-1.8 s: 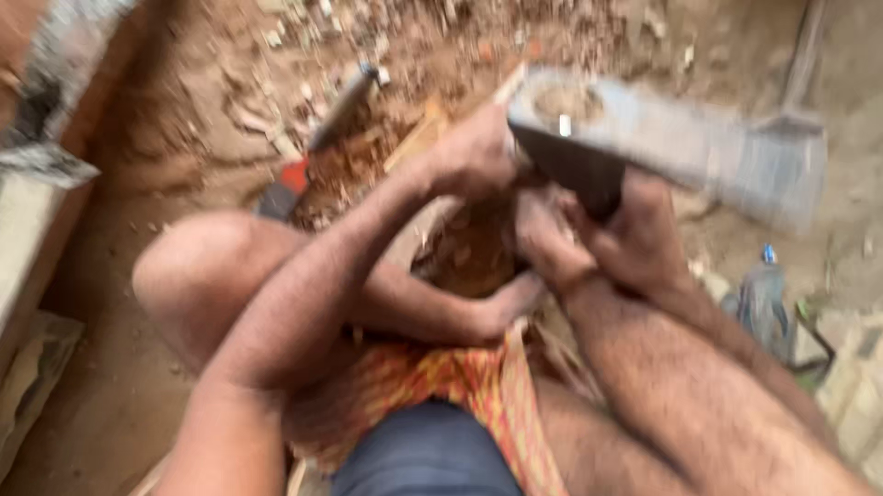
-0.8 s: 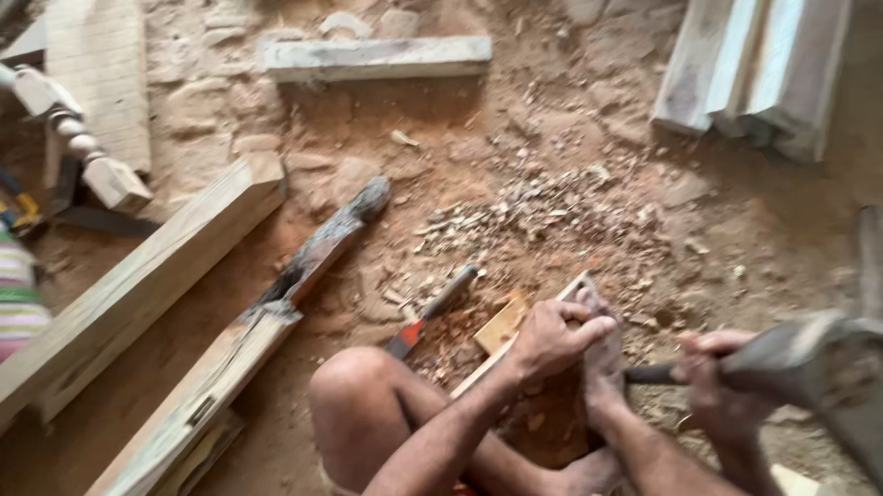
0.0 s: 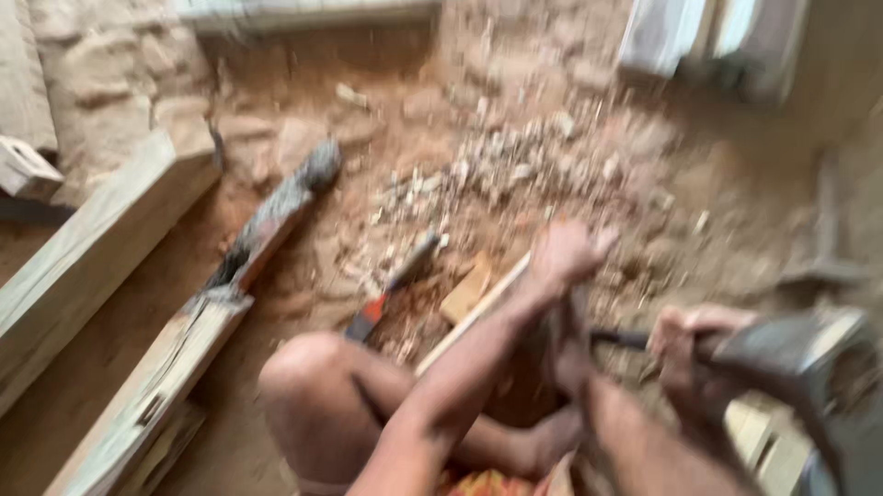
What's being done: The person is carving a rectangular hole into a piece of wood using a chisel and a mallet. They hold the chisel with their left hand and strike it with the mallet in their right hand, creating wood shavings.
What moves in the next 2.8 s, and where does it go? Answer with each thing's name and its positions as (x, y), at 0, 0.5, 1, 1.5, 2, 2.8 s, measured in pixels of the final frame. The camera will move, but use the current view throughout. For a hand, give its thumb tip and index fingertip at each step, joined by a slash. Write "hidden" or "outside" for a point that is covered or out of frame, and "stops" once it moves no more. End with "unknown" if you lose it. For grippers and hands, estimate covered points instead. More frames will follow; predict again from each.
adze with steel head and dark handle: (745, 351) (765, 337) (707, 323) (686, 312) (693, 315) (795, 389)
narrow chisel with wooden handle: (573, 255) (464, 354) (320, 485) (342, 438) (382, 294) (442, 282)
left hand: (607, 246)/(577, 257) (531, 284)/(533, 269) (411, 432)/(390, 429) (411, 430)/(403, 418) (460, 292)/(457, 289) (515, 281)/(490, 269)
right hand: (674, 315)/(709, 316) (629, 290)/(659, 291) (530, 286)/(549, 284) (652, 291)/(666, 300) (542, 257)/(536, 257) (553, 254)/(554, 241)

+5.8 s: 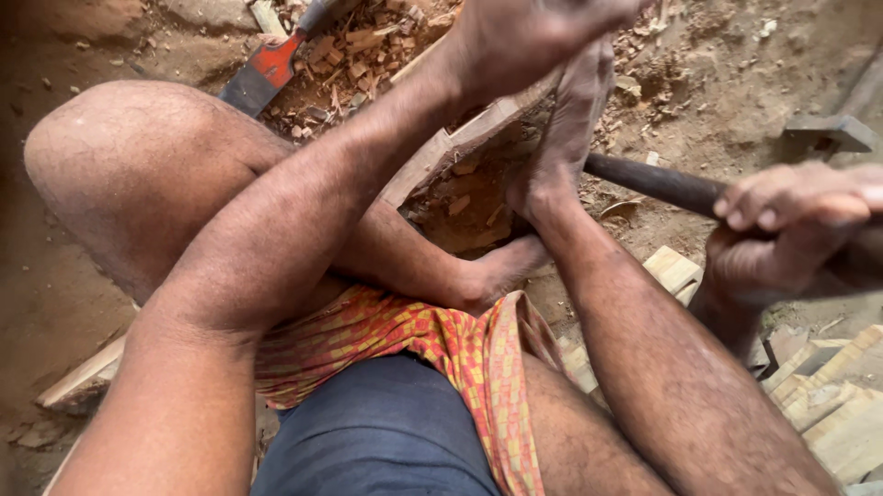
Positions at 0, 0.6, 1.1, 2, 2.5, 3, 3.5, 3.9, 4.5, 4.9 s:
adze with steel head and dark handle: (814, 227) (744, 129) (691, 137) (844, 229) (813, 226) (808, 235) (804, 226) (808, 183) (659, 124) outside
narrow chisel with wooden handle: hidden (591, 63) (559, 50) (507, 29) (486, 19) (470, 20) (505, 38) (542, 48) (543, 76) (555, 87)
right hand: (569, 56)/(555, 38) (515, 102)/(529, 80) (549, 113)/(573, 90) (764, 169)/(807, 188) (763, 172)/(815, 187) (756, 179)/(799, 194) (753, 184)/(793, 183) (732, 136)/(771, 137) (618, 161)/(647, 124) (591, 98)/(592, 79)

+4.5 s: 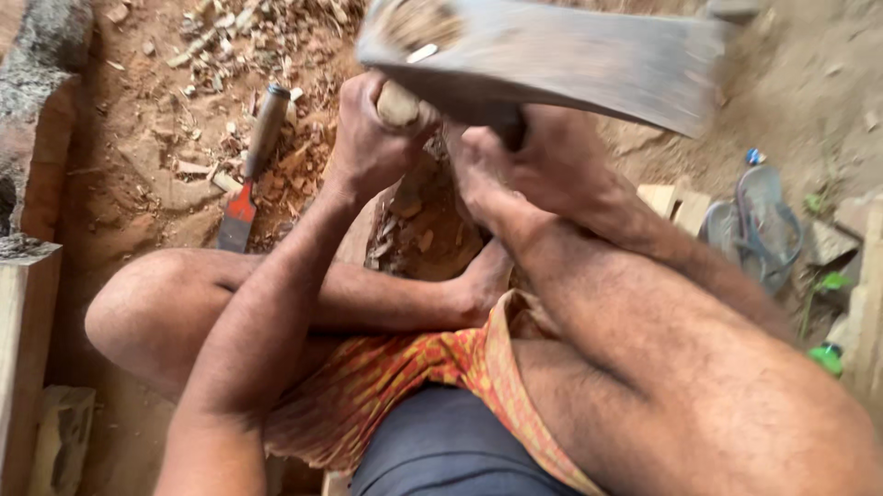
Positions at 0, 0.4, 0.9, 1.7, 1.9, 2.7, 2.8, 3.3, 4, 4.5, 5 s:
adze with steel head and dark handle: (504, 96) (769, 58) (659, 117) (672, 146) (653, 130) (649, 134) (661, 134) (661, 127) (764, 40) (588, 82) (689, 114)
narrow chisel with wooden handle: (397, 113) (428, 114) (420, 125) (343, 83) (308, 159) (376, 85) (386, 84) (429, 99) (451, 73) (447, 96) (439, 80)
left hand: (439, 107)/(435, 94) (453, 115)/(452, 89) (463, 124)/(464, 114) (396, 65)/(371, 66) (393, 172)/(362, 121) (430, 85)/(409, 82) (438, 81)/(421, 80) (475, 96)/(449, 84) (480, 87)/(464, 80) (484, 107)/(464, 90) (468, 62)/(451, 61)
right hand: (487, 139)/(501, 101) (459, 106)/(466, 92) (435, 105)/(440, 103) (445, 92)/(443, 93) (422, 70)/(425, 66) (595, 111)/(621, 106) (605, 116)/(631, 107) (619, 110)/(637, 93) (490, 183)/(465, 169) (538, 134)/(559, 120) (623, 70)/(643, 81)

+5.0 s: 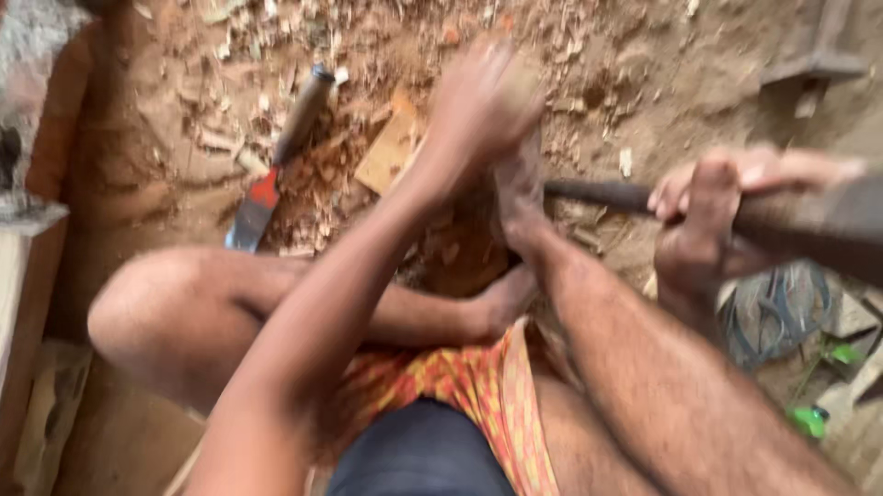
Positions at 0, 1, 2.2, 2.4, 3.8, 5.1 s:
adze with steel head and dark handle: (780, 220) (796, 233) outside outside (796, 196) (775, 229)
narrow chisel with wooden handle: (504, 103) (464, 112) (509, 116) (525, 109) (407, 228) (413, 149)
left hand: (540, 91)/(521, 84) (521, 113)/(497, 108) (545, 132)/(531, 122) (537, 132)/(536, 118) (451, 266)/(416, 285) (451, 138)/(425, 152)
right hand: (717, 150)/(737, 167) (491, 121)/(498, 104) (486, 161)/(497, 145) (469, 161)/(477, 143) (484, 119)/(482, 108) (489, 102)/(488, 100)

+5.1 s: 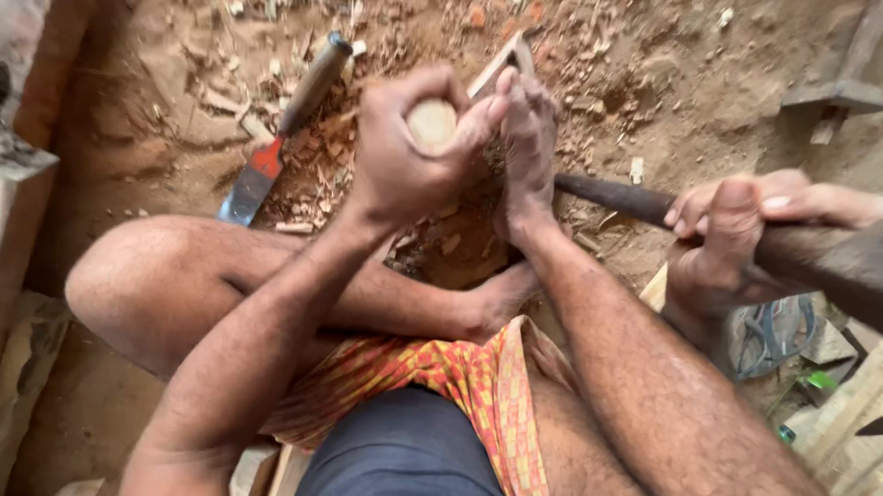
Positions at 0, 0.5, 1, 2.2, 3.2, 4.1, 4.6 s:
adze with steel head and dark handle: (793, 254) (814, 258) (818, 230) (670, 127) (703, 158) (685, 165) (701, 179)
narrow chisel with wooden handle: (433, 131) (425, 82) (411, 92) (501, 109) (417, 170) (493, 79) (444, 141)
left hand: (474, 124)/(445, 135) (475, 45)/(485, 47) (450, 27)/(452, 62) (534, 123)/(529, 94) (473, 164)/(464, 177) (528, 63)/(506, 127) (543, 47)/(535, 105)
right hand: (517, 90)/(512, 88) (518, 88)/(511, 79) (537, 100)/(517, 85) (579, 148)/(601, 112) (634, 119)/(654, 127) (652, 133)/(651, 132) (643, 137)/(648, 139)

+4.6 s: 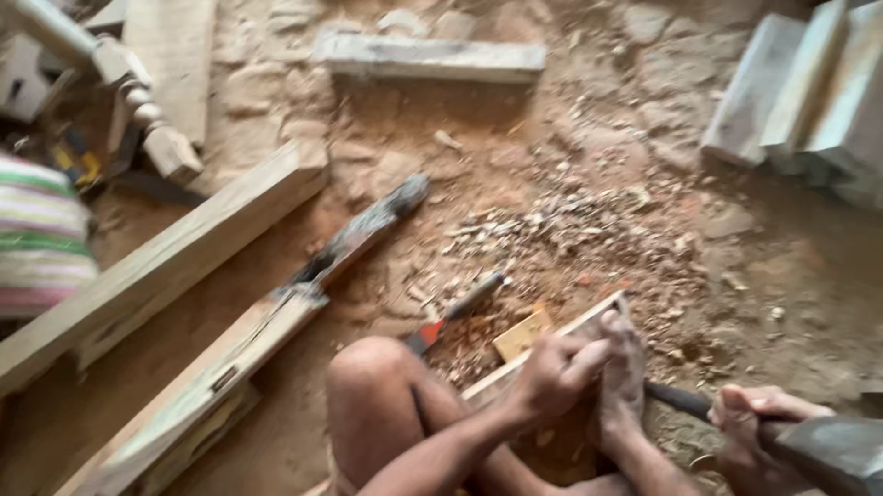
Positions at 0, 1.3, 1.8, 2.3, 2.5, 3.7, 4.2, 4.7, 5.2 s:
adze with steel head and dark handle: (780, 438) (806, 446) (752, 386) (851, 448) (858, 472) (833, 484) (876, 492) outside outside
narrow chisel with wooden handle: (568, 358) (474, 338) (489, 382) (479, 379) (469, 352) hidden (468, 340) stops
wide chisel with red-painted blade: (446, 320) (446, 320) (446, 320) (446, 320) (446, 320) hidden (471, 304) (575, 391) (598, 434)
left hand: (640, 317)/(634, 350) (528, 367)/(535, 329) (538, 393)/(525, 349) (534, 411)/(495, 379) (526, 337)/(495, 308) (495, 262)/(503, 247) (494, 293)/(484, 274) (688, 402)/(707, 367) outside
right hand: (722, 393)/(726, 396) (715, 392)/(750, 396) (710, 357)/(705, 346) (778, 393)/(838, 404) (786, 409)/(837, 426) (680, 389)/(730, 396) (598, 372)/(626, 363) (606, 384)/(627, 369) outside

